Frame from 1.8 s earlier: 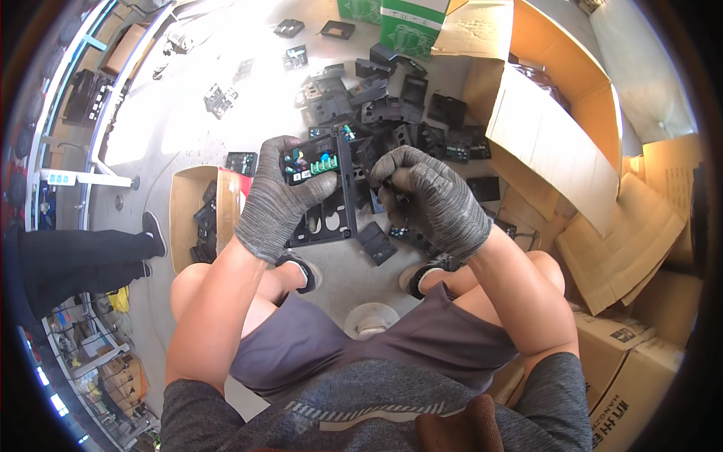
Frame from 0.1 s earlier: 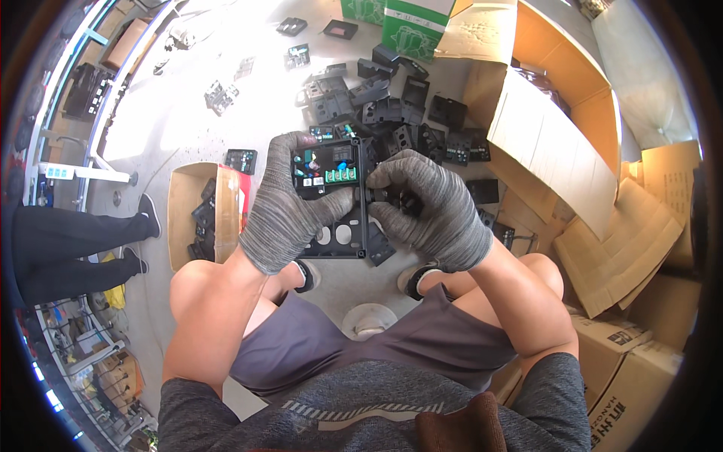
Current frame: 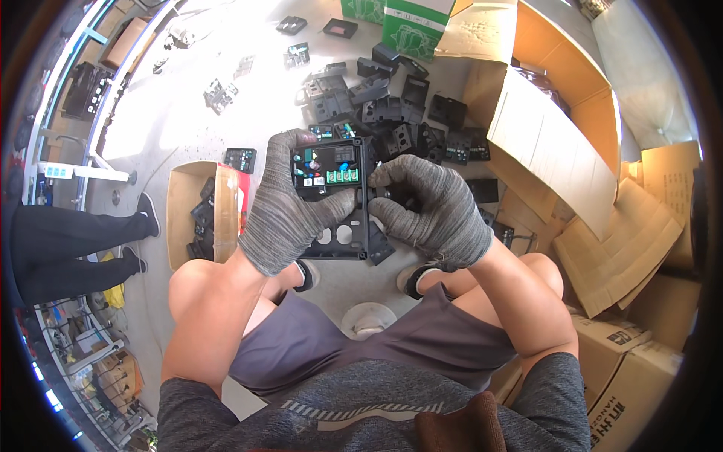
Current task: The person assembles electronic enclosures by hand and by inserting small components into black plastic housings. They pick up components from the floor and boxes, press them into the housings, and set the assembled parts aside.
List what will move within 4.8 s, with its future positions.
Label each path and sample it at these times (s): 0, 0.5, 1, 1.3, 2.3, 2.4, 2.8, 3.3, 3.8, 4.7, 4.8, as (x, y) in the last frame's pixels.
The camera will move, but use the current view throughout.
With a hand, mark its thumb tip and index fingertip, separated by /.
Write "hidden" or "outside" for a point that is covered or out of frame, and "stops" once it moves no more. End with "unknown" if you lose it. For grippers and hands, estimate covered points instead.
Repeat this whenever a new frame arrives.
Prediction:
black plastic housing with circuit board: (330, 199) (336, 198) (339, 198) (336, 195) (338, 199) (338, 200) (339, 203) (344, 207) (221, 184) hidden hidden
left hand: (356, 194)/(317, 138) (365, 195)/(323, 135) (365, 196)/(324, 134) (363, 192)/(320, 132) (365, 206)/(324, 133) (366, 206)/(322, 132) (368, 211)/(326, 135) (362, 222)/(328, 147) (228, 175)/(213, 148) (291, 211)/(291, 181) (286, 208)/(289, 184)
right hand: (376, 204)/(381, 184) (379, 191)/(378, 181) (377, 197)/(380, 203) (382, 205)/(383, 180) (377, 205)/(387, 203) (379, 189)/(383, 211) (379, 202)/(385, 209) (383, 202)/(388, 224) (388, 194)/(376, 200) (439, 181)/(431, 175) (432, 189)/(426, 175)

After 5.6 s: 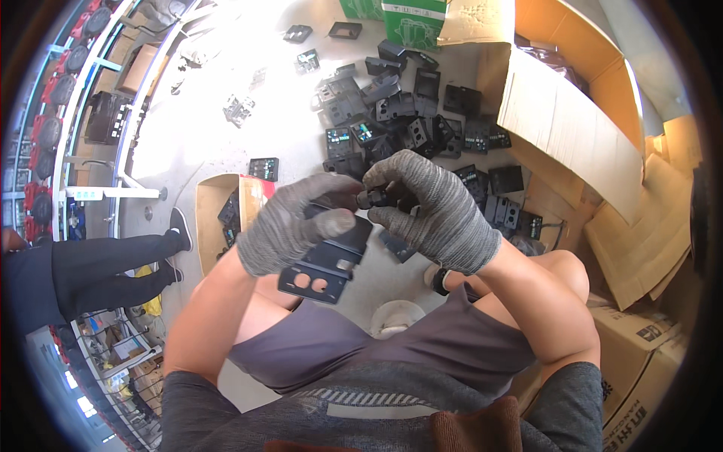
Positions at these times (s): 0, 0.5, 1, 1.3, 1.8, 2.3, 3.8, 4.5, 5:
black plastic housing with circuit board: (328, 253) (345, 244) (347, 240) (348, 240) (348, 240) (351, 238) (348, 180) (360, 143) (321, 175)
black plastic cable gland: (373, 199) (363, 193) (364, 192) (363, 189) (363, 189) (364, 189) (397, 165) (421, 155) (401, 144)
left hand: (352, 207)/(355, 195) (364, 211)/(362, 182) (363, 205)/(361, 181) (363, 204)/(358, 180) (362, 204)/(359, 182) (365, 202)/(361, 178) (324, 162)/(323, 130) (309, 167)/(304, 131) (297, 160)/(299, 135)
right hand: (379, 212)/(372, 178) (376, 206)/(373, 182) (380, 186)/(366, 175) (381, 196)/(363, 175) (371, 179)/(352, 171) (380, 173)/(355, 180) (406, 158)/(399, 176) (410, 156)/(413, 154) (407, 140)/(397, 134)

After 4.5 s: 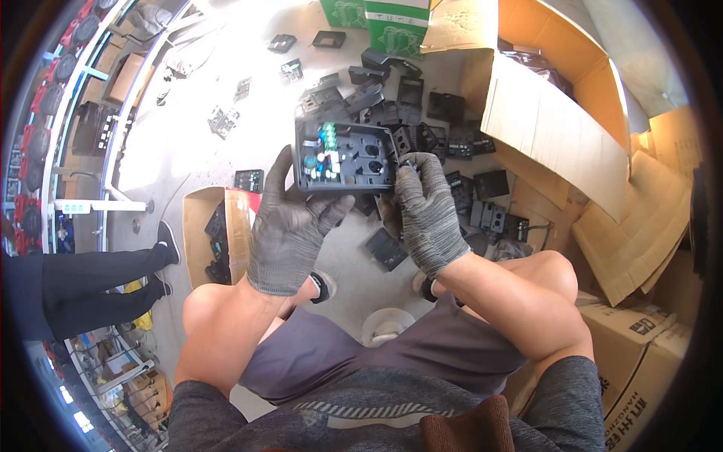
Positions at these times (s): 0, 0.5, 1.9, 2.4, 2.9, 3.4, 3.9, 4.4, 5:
black plastic housing with circuit board: (345, 157) (309, 189) (321, 206) (332, 210) (327, 206) (325, 202) (320, 199) stops
black plastic cable gland: (407, 165) (387, 155) (379, 179) (365, 182) (347, 197) (355, 197) hidden hidden (364, 192)
left hand: (295, 180)/(290, 143) (283, 173)/(285, 147) (319, 189)/(310, 146) (352, 211)/(347, 191) (342, 202)/(336, 186) (324, 194)/(320, 157) (335, 200)/(281, 134) (336, 192)/(292, 150) (337, 192)/(289, 144)
right hand: (395, 167)/(399, 164) (392, 151)/(382, 145) (381, 187)/(365, 173) (362, 190)/(354, 178) (358, 197)/(357, 184) (357, 196)/(367, 199) (370, 159)/(369, 194) (406, 197)/(389, 180) (365, 204)/(362, 175)

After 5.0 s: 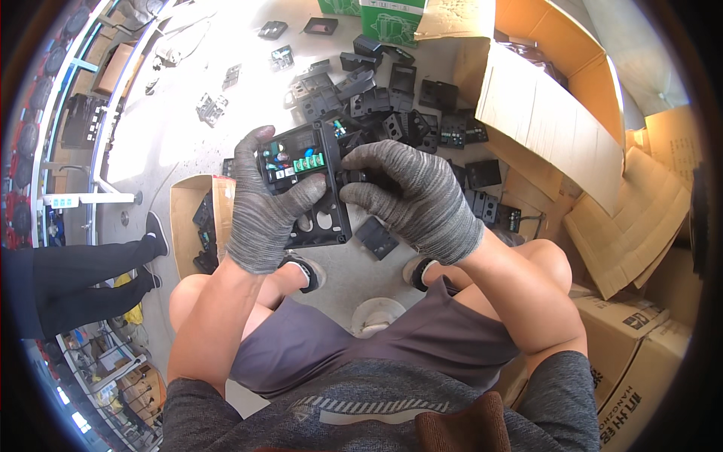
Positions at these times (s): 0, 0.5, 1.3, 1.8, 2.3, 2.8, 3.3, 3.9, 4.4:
black plastic housing with circuit board: (303, 186) (306, 192) (308, 199) (311, 197) (313, 198) (317, 201) (312, 199) (314, 207) (308, 211)
black plastic cable gland: (354, 177) (353, 187) (360, 200) (362, 197) (365, 198) (369, 201) (367, 200) (366, 205) hidden
left hand: (326, 178)/(276, 129) (333, 191)/(275, 127) (337, 198)/(280, 132) (339, 196)/(284, 135) (343, 197)/(286, 133) (348, 202)/(289, 136) (347, 209)/(287, 132) (349, 217)/(290, 143) (346, 227)/(282, 150)
right hand: (354, 190)/(352, 159) (359, 205)/(355, 169) (356, 198)/(361, 175) (364, 207)/(365, 182) (359, 208)/(361, 177) (362, 213)/(368, 184) (361, 221)/(366, 176) (361, 214)/(368, 198) (355, 206)/(360, 214)

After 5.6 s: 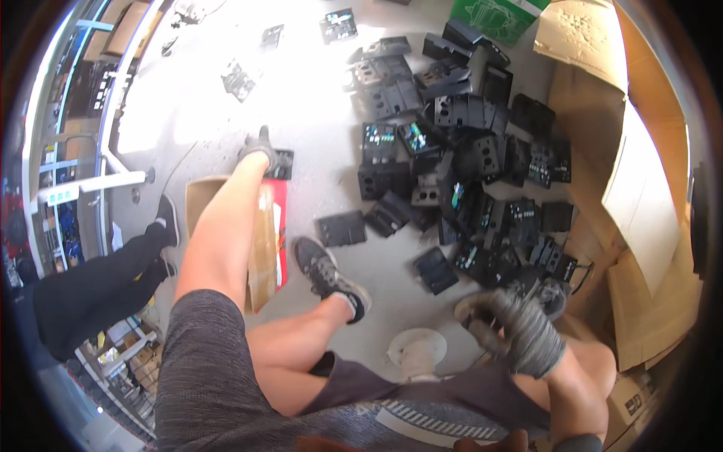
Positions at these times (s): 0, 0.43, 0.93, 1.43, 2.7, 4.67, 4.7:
black plastic housing with circuit board: (276, 164) (278, 161) (519, 451) outside (481, 334) outside outside
black plastic cable gland: hidden hidden hidden hidden hidden (481, 360) (475, 344)
left hand: (288, 161)/(265, 125) (298, 160)/(273, 125) (390, 371)/(491, 174) (473, 407)/(603, 343) (385, 208)/(391, 148) (506, 355)/(519, 317) (504, 355)/(516, 318)
right hand: (477, 324)/(479, 303) (472, 323)/(471, 303) (469, 288)/(462, 240) (518, 381)/(486, 330) (561, 310)/(583, 247) (522, 384)/(542, 354) (523, 383)/(539, 343)

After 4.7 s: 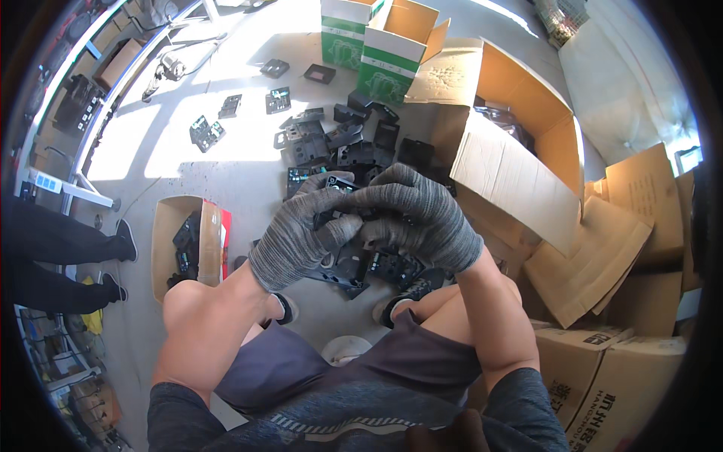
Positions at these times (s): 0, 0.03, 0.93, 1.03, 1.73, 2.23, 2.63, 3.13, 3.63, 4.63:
black plastic housing with circuit board: (337, 229) (334, 229) (335, 213) (333, 213) (331, 215) (333, 215) (330, 215) (332, 225) (332, 227) (333, 231)
black plastic cable gland: (337, 214) (335, 215) (350, 203) (351, 200) (351, 205) (351, 212) (353, 210) (354, 214) (340, 194) (353, 208)
left hand: (355, 217)/(359, 201) (354, 217)/(358, 200) (351, 213)/(349, 189) (349, 212)/(347, 188) (349, 217)/(348, 191) (347, 222)/(348, 196) (348, 221)/(344, 196) (348, 217)/(345, 200) (329, 194)/(333, 197) (346, 217)/(340, 200)
right hand: (367, 223)/(364, 193) (366, 220)/(365, 195) (374, 209)/(366, 206) (378, 206)/(371, 205) (376, 204)/(363, 206) (368, 202)/(354, 213) (375, 192)/(363, 204) (365, 220)/(361, 197) (374, 234)/(362, 216) (362, 219)/(363, 188)

